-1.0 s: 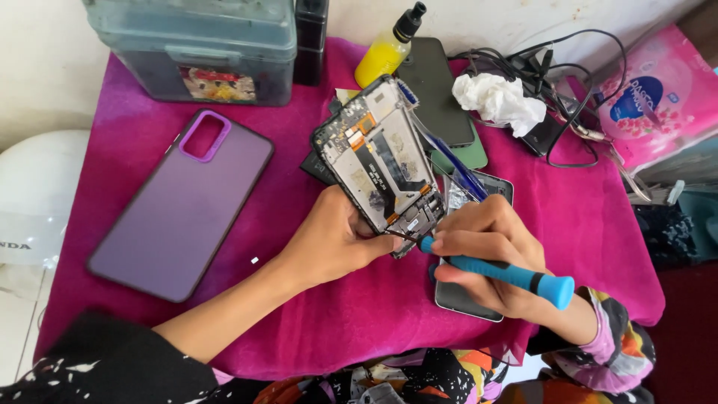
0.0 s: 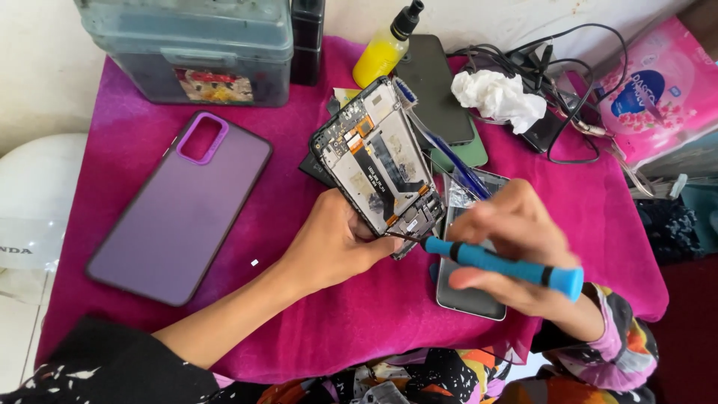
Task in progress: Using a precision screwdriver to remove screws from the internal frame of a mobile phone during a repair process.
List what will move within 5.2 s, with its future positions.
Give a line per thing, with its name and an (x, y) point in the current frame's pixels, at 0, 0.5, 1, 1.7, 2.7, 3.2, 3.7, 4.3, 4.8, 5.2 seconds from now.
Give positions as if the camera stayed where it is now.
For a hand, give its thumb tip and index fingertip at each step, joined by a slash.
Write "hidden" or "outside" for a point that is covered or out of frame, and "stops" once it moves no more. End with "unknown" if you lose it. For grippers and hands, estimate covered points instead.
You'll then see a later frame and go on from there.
blue and black precision screwdriver: (490, 263) (493, 261) (497, 243) (499, 245) (502, 249) (501, 250) (494, 261) (484, 284) (493, 269) (495, 259)
right hand: (457, 284)/(476, 209) (472, 278)/(465, 245) (465, 264)/(468, 218) (459, 263)/(505, 168) (493, 260)/(493, 248) (491, 260)/(500, 248) (488, 269)/(485, 258) (455, 302)/(462, 257) (471, 292)/(490, 249) (470, 276)/(480, 248)

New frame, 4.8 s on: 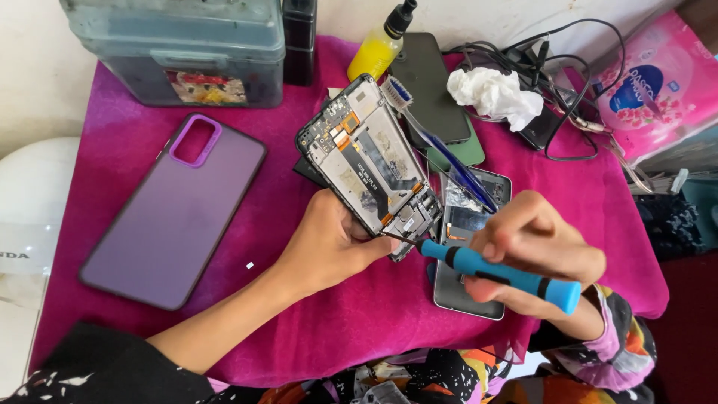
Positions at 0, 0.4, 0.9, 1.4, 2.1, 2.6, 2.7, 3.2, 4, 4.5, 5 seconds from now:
blue and black precision screwdriver: (488, 268) (490, 258) (491, 255) (492, 249) (511, 224) (495, 233) (494, 233) (493, 239) (490, 262) (493, 244) (492, 243)
right hand: (466, 291)/(485, 248) (465, 275)/(475, 247) (461, 272)/(478, 234) (471, 262)/(475, 225) (507, 239)/(550, 176) (489, 247)/(525, 193) (487, 248)/(523, 194) (481, 254)/(518, 202) (486, 271)/(488, 243) (497, 256)/(524, 204) (488, 254)/(528, 203)

